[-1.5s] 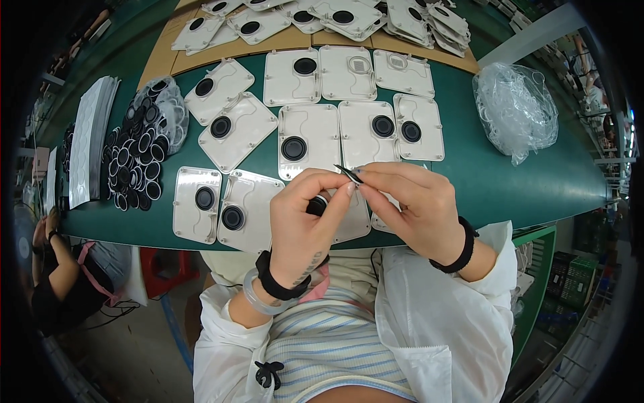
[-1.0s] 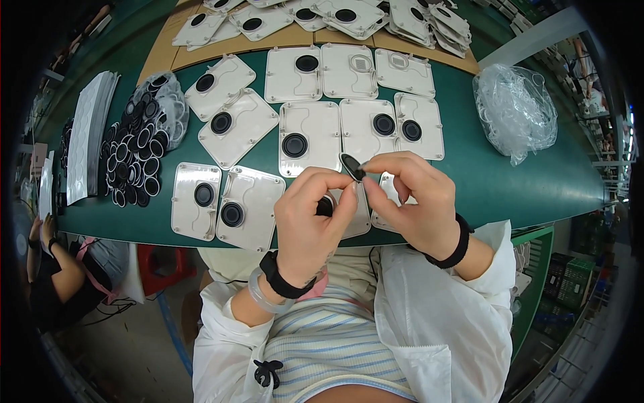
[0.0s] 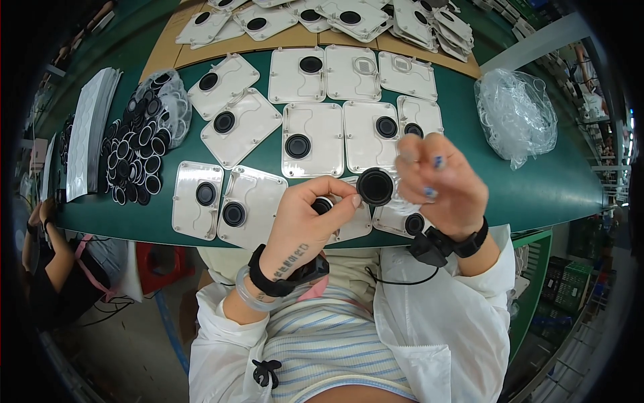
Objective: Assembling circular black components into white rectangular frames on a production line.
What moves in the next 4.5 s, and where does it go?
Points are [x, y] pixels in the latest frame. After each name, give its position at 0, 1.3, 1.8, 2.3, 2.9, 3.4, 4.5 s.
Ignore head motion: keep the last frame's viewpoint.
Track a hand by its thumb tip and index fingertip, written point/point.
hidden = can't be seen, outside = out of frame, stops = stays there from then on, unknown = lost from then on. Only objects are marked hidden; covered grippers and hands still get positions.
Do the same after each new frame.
black round disc: [374, 186] [364, 68] [365, 70] [365, 69] [364, 70] [367, 65] [367, 65]
black round disc: hidden hidden hidden hidden hidden [310, 70] [364, 157]
left hand: [354, 200]/[355, 199] [343, 96]/[346, 84] [337, 99]/[350, 82] [341, 98]/[351, 79] [341, 99]/[355, 76] [297, 18]/[331, 42] [358, 170]/[361, 164]
right hand: [436, 197]/[431, 168] [373, 64]/[376, 66] [373, 67]/[375, 67] [372, 69]/[376, 68] [362, 67]/[382, 70] [373, 38]/[375, 29] [383, 173]/[385, 159]

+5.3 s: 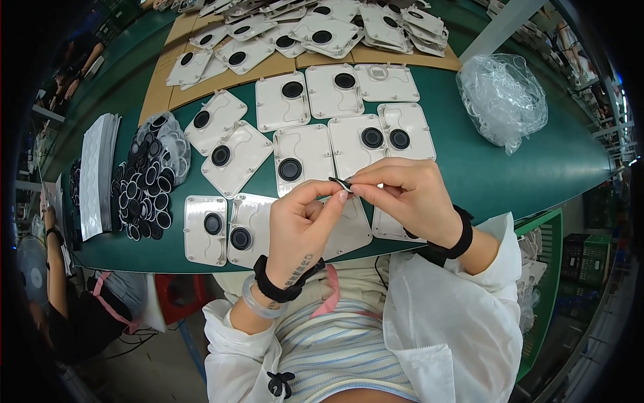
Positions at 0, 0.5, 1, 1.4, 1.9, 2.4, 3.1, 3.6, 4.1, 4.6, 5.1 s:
black round disc: [340, 183] [341, 182] [342, 179] [344, 179] [341, 174] [340, 185] [368, 150] [383, 70] stops
translucent backing rings: hidden hidden [416, 169] [418, 170] [415, 168] [368, 179] [402, 114] [412, 93] [409, 90] stops
left hand: [339, 199]/[341, 192] [342, 196]/[342, 192] [340, 193]/[340, 191] [349, 196]/[345, 188] [345, 191]/[343, 187] [342, 201]/[341, 198] [338, 186]/[349, 185] [327, 189]/[350, 203] [328, 193]/[351, 207] stops
right hand: [362, 190]/[358, 182] [361, 193]/[358, 182] [362, 193]/[358, 181] [365, 191]/[362, 181] [359, 187]/[356, 178] [358, 184]/[349, 163] [384, 154]/[386, 142] [390, 69]/[392, 73] stops

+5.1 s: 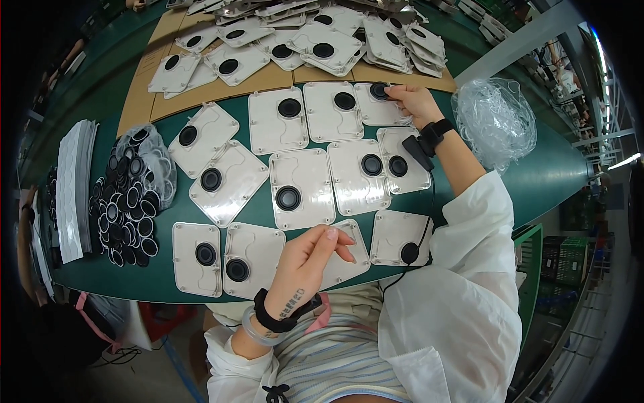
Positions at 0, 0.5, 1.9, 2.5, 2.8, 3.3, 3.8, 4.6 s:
translucent backing rings: [402, 108] [403, 108] hidden hidden hidden hidden hidden [517, 95]
left hand: [331, 229]/[350, 242] [331, 231]/[349, 244] [329, 232]/[346, 244] [327, 237]/[345, 250] [330, 240]/[349, 251] [332, 242]/[348, 254] [342, 236]/[355, 251] [338, 243]/[356, 262]
right hand: [386, 89]/[387, 94] [386, 89]/[387, 94] [382, 90]/[390, 95] [395, 97]/[395, 84] [402, 113]/[384, 91] [403, 113]/[386, 84] [399, 101]/[381, 78] [520, 106]/[520, 98]

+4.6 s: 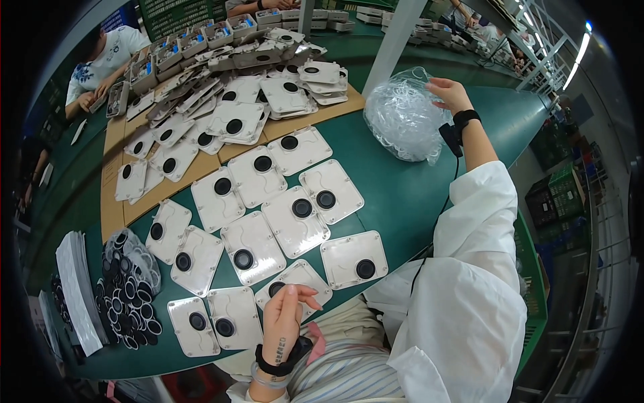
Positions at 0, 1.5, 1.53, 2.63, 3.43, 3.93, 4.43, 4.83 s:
white rectangular frame: [193, 326] [193, 326] [193, 326] [193, 326] [193, 326] [232, 326] [278, 350] [244, 345]
white rectangular frame: [234, 317] [236, 325] [232, 330] [300, 295] [294, 312] [301, 272] [291, 336] [272, 333]
white rectangular frame: [301, 289] [301, 289] [301, 289] [281, 290] [275, 310] [278, 269] [289, 331] [266, 334]
white rectangular frame: [354, 260] [352, 251] [349, 253] [340, 284] [316, 313] [323, 282] [298, 319] [275, 352]
left hand: [286, 285]/[311, 295] [257, 348]/[246, 330] [256, 348]/[245, 331] [315, 320]/[313, 304] [313, 343]/[293, 321] [264, 339]/[232, 326] [275, 358]/[270, 349] [251, 346]/[219, 349]
right hand: [426, 86]/[425, 78] [373, 272]/[344, 228] [372, 275]/[341, 230] [326, 269]/[324, 241] [304, 297]/[287, 268] [312, 259]/[302, 250] [304, 302]/[295, 291] [280, 306]/[268, 295]

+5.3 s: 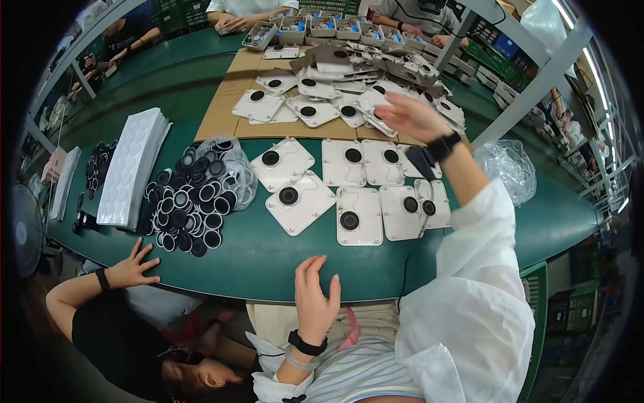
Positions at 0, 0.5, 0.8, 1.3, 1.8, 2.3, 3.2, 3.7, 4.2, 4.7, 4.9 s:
black round disc: [414, 152] [414, 152] [414, 152] [414, 152] [414, 152] [414, 153] [407, 139] [359, 157] [366, 157] [374, 150] [377, 159]
white rectangular frame: [380, 109] [392, 117] stops
white rectangular frame: [300, 203] [300, 203] [300, 203] [300, 203] [306, 198] [320, 209] [342, 158] [348, 168] [350, 173] [347, 178] [363, 199]
white rectangular frame: [358, 216] [358, 215] [356, 217] [386, 218] [359, 191] hidden hidden hidden hidden hidden hidden
white rectangular frame: [401, 213] [401, 213] [401, 213] [404, 217] [373, 189] hidden hidden hidden hidden hidden hidden
white rectangular frame: [433, 205] [431, 203] [443, 196] [411, 205] [384, 190] [360, 105] stops
white rectangular frame: [343, 162] [343, 162] [343, 162] [343, 162] [343, 162] [343, 162] [342, 176] [352, 186] [345, 183] [345, 190] [359, 211]
white rectangular frame: [382, 163] [382, 163] [382, 163] [382, 163] [382, 163] [382, 163] [382, 163] [384, 171] [387, 165] [368, 178] [370, 191]
white rectangular frame: [415, 161] [415, 161] [415, 161] [415, 161] [415, 161] [418, 163] [412, 150] [371, 167] [375, 169] [375, 164] [374, 177]
left hand: [333, 279]/[318, 257] [356, 231]/[334, 214] [348, 220]/[329, 207] [372, 207]/[375, 203] [319, 218]/[296, 202] [323, 216]/[295, 206] [333, 175]/[318, 170] [346, 187]/[334, 166] [336, 181]/[333, 162] [321, 178]/[324, 166] [332, 175]/[326, 166]
right hand: [392, 97]/[382, 100] [435, 208]/[449, 197] [444, 200]/[448, 197] [421, 210]/[414, 207] [395, 187]/[381, 166] [409, 164]/[434, 148] [422, 148]/[418, 152] [384, 157]/[376, 153] [390, 163]/[392, 144] [383, 174]/[378, 164] [388, 180]/[375, 174]

